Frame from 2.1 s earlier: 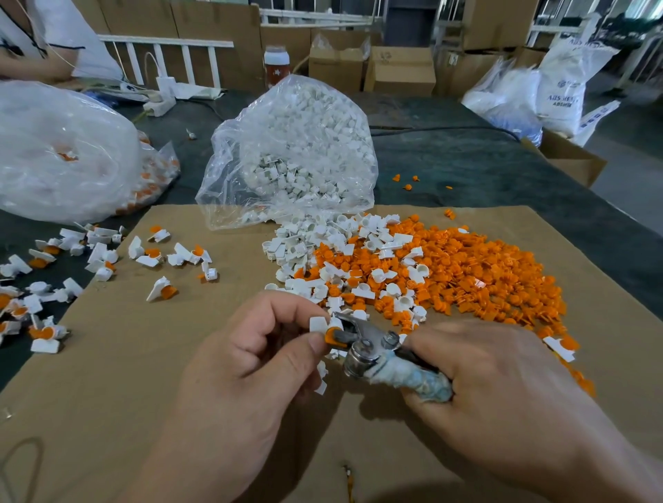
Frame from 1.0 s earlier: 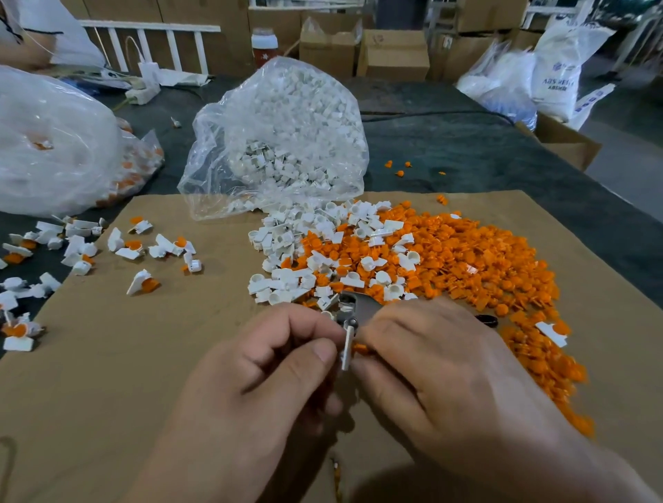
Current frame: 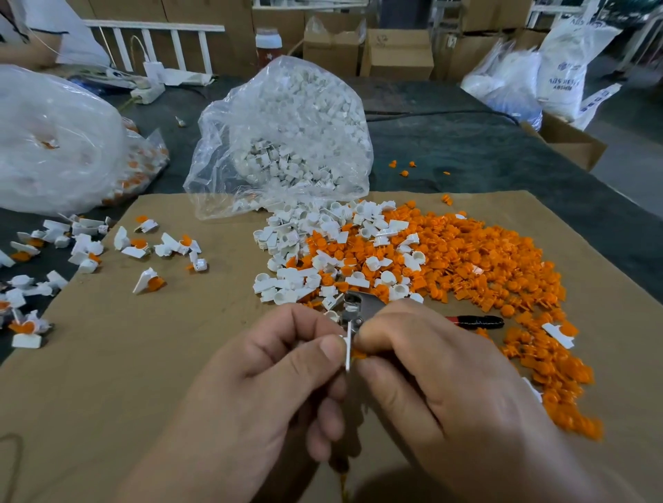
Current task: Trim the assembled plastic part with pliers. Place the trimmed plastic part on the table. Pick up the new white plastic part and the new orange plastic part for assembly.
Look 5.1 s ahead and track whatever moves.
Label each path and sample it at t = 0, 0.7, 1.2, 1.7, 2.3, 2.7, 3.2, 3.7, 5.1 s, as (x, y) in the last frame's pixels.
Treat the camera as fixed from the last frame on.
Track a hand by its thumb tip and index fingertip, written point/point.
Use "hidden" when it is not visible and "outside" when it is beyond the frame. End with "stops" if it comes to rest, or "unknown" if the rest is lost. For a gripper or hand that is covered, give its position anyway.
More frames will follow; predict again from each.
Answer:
assembled white and orange plastic part: (350, 347) (314, 310) (211, 303) (111, 297) (60, 308) stops
white plastic part with ring and tab: (305, 369) (305, 369) (305, 369) (305, 369) (306, 361) (301, 337) (317, 335) (331, 340) (323, 331)
small orange plastic plug: hidden hidden hidden hidden hidden hidden hidden (372, 351) (371, 327)
left hand: (340, 363)/(339, 360) (291, 312)/(312, 346) unknown
right hand: (351, 357)/(350, 355) (363, 358)/(354, 354) (335, 395)/(328, 366) (335, 380)/(341, 368) (355, 369)/(355, 361) (380, 400)/(375, 361) (364, 378)/(333, 372) (382, 355)/(347, 326) (391, 326)/(364, 320)

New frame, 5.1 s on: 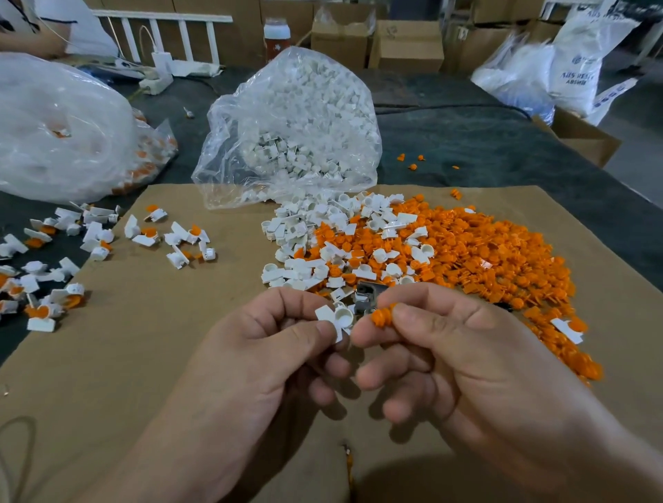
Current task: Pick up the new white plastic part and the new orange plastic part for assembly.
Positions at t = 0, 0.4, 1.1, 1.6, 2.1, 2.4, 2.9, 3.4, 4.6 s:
metal pliers with red, black and cloth-wrapped handles: (373, 297) (373, 297) (373, 297) (373, 297) (373, 297) (373, 297) (373, 297) (373, 297) (400, 317)
white plastic part with ring and tab: (335, 318) (340, 321) (350, 330) (346, 326) (344, 324) (344, 322) (340, 328) (353, 335) (310, 307)
small orange plastic plug: (381, 316) (363, 326) (364, 336) (370, 329) (381, 322) (419, 298) (368, 335) hidden (323, 313)
left hand: (352, 359)/(340, 328) (346, 347)/(344, 322) (387, 355)/(354, 316) (367, 367)/(354, 323) (384, 386)/(359, 341) (386, 378)/(354, 337) (358, 349)/(355, 329) (367, 355)/(360, 339) (328, 345)/(321, 320)
right hand: (402, 316)/(375, 310) (368, 331)/(362, 325) (366, 345)/(367, 351) (381, 330)/(366, 338) (388, 324)/(380, 336) (413, 294)/(415, 321) (376, 344)/(375, 348) (363, 351)/(359, 360) (424, 343)/(411, 268)

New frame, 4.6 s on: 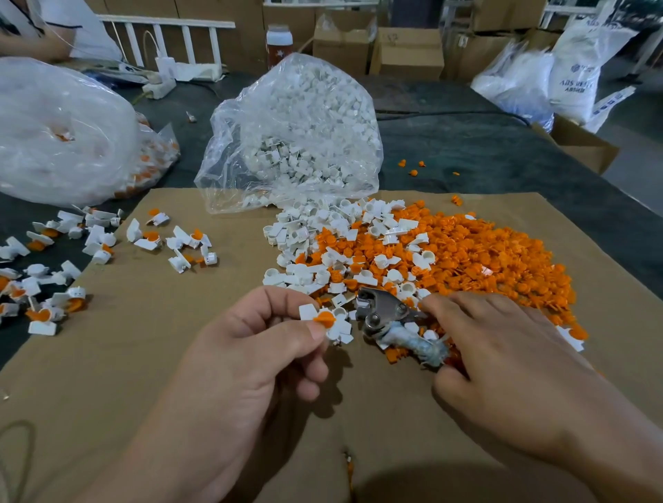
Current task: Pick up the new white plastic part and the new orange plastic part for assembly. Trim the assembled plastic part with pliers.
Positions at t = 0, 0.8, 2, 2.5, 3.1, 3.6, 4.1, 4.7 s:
metal pliers with red, black and cloth-wrapped handles: (402, 324) (395, 299) (384, 328) (391, 341) (387, 317) (404, 303) stops
white plastic part with ring and tab: (314, 314) (293, 293) (302, 299) (313, 307) (280, 293) (346, 348) (363, 354) (352, 340)
small orange plastic plug: (325, 319) (304, 297) (313, 306) (324, 315) (290, 298) (355, 354) (358, 349) (362, 342)
left hand: (331, 351)/(324, 326) (319, 334)/(304, 301) (306, 322)/(306, 302) (310, 324)/(316, 308) (282, 308)/(286, 303) (334, 349)/(348, 347) (372, 358)/(361, 362) (346, 353)/(349, 352)
right hand: (426, 349)/(412, 275) (407, 336)/(398, 307) (400, 378)/(369, 302) (400, 377)/(409, 362) (382, 352)/(405, 327) (356, 368)/(369, 337) (370, 353)/(363, 359) (358, 366)/(352, 355)

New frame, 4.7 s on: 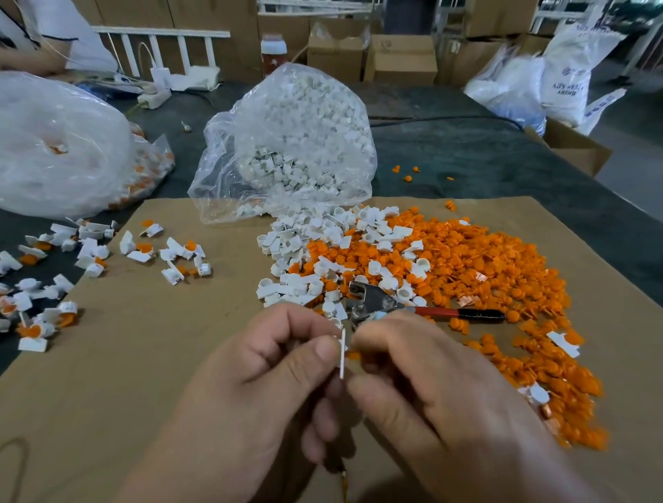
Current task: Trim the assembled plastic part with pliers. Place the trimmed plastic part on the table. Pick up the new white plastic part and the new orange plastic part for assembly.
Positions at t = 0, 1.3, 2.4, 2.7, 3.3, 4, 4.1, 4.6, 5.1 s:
white plastic part with ring and tab: hidden hidden (314, 334) (312, 316) (300, 325) (311, 324) stops
handful of orange plastic plugs: hidden hidden hidden (455, 260) (455, 260) (437, 256) (430, 257) (436, 259) (364, 379)
left hand: (335, 368)/(340, 364) (268, 295)/(267, 282) (322, 337)/(308, 341) (308, 321)/(306, 304) (284, 335)/(310, 319) (301, 328)/(312, 321) stops
right hand: (348, 381)/(343, 368) (341, 379)/(338, 315) (347, 377)/(340, 339) (352, 372)/(345, 341) (421, 294)/(432, 247) (394, 268)/(418, 234) (398, 266)/(419, 239) (419, 266)/(422, 250) (354, 379)/(366, 357)

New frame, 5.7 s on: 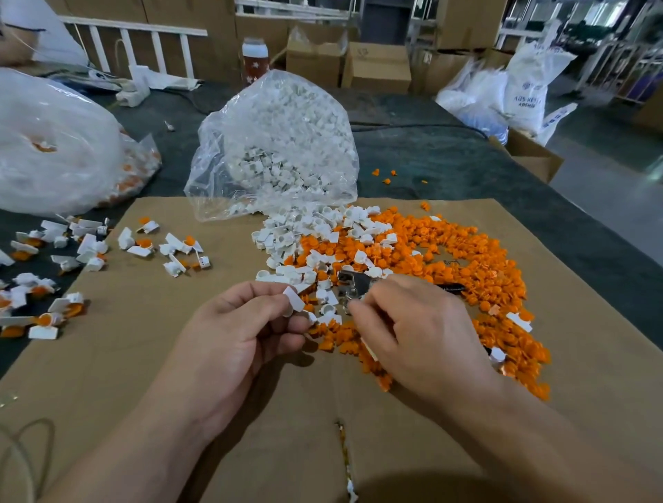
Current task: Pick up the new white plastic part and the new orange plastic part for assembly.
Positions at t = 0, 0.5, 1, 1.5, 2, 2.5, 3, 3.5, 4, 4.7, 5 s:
white plastic part with ring and tab: (292, 301) (280, 291) (294, 297) (296, 302) (335, 367) (310, 306) (303, 298) (326, 301) (321, 304) (323, 312) (324, 318)
small orange plastic plug: hidden hidden hidden hidden (398, 262) (376, 282) (342, 305) (357, 298) (340, 309) (333, 318) (334, 326)
handful of orange plastic plugs: (357, 347) (365, 348) (373, 348) stops
left hand: (286, 300)/(297, 297) (275, 289)/(274, 286) (283, 294)/(290, 293) (289, 304)/(303, 295) (335, 374)/(337, 374) (332, 317)/(319, 309) (313, 306)/(308, 310) (327, 317)/(336, 288) (329, 321)/(329, 302) (334, 330)/(333, 318) (332, 331)/(335, 309)
right hand: (356, 294)/(374, 322) (303, 327)/(315, 314) (340, 273)/(350, 286) (375, 252)/(372, 263) (394, 264)/(379, 254) (383, 279)/(365, 265) (351, 308)/(335, 306) (356, 297)/(348, 303) (346, 315)/(340, 317) (341, 323)/(335, 327) (336, 332)/(325, 331)

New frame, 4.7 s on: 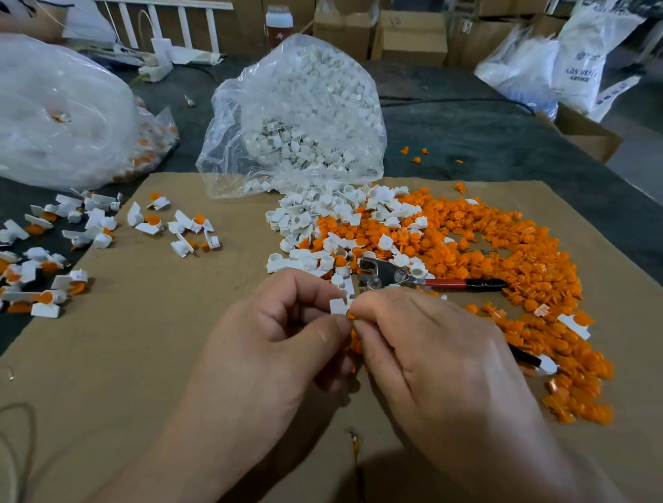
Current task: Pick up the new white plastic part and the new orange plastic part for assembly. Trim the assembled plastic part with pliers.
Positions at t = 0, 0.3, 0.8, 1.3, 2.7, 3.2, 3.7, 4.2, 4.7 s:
metal pliers with red, black and cloth-wrapped handles: (399, 280) (399, 280) (399, 280) (409, 289) (387, 295) (383, 303) (394, 312) (389, 312) (396, 290)
white plastic part with ring and tab: (339, 307) (340, 314) (336, 309) (297, 280) (303, 270) (313, 276) (319, 280) (316, 276) (325, 299)
small orange plastic plug: (351, 315) (351, 324) (357, 321) (307, 284) (316, 274) (325, 284) (330, 289) (326, 285) (335, 305)
left hand: (351, 328)/(351, 315) (348, 330)/(354, 305) (355, 315)/(347, 298) (308, 300)/(307, 291) (307, 290)/(309, 273) (323, 297)/(320, 283) (315, 295)/(323, 283) (316, 291)/(322, 281) (317, 304)/(331, 297)
right hand: (360, 322)/(353, 326) (354, 332)/(341, 329) (358, 324)/(347, 300) (427, 335)/(424, 251) (413, 337)/(395, 284) (410, 343)/(387, 291) (388, 340)/(417, 343) (390, 338)/(420, 346) (389, 314)/(410, 270)

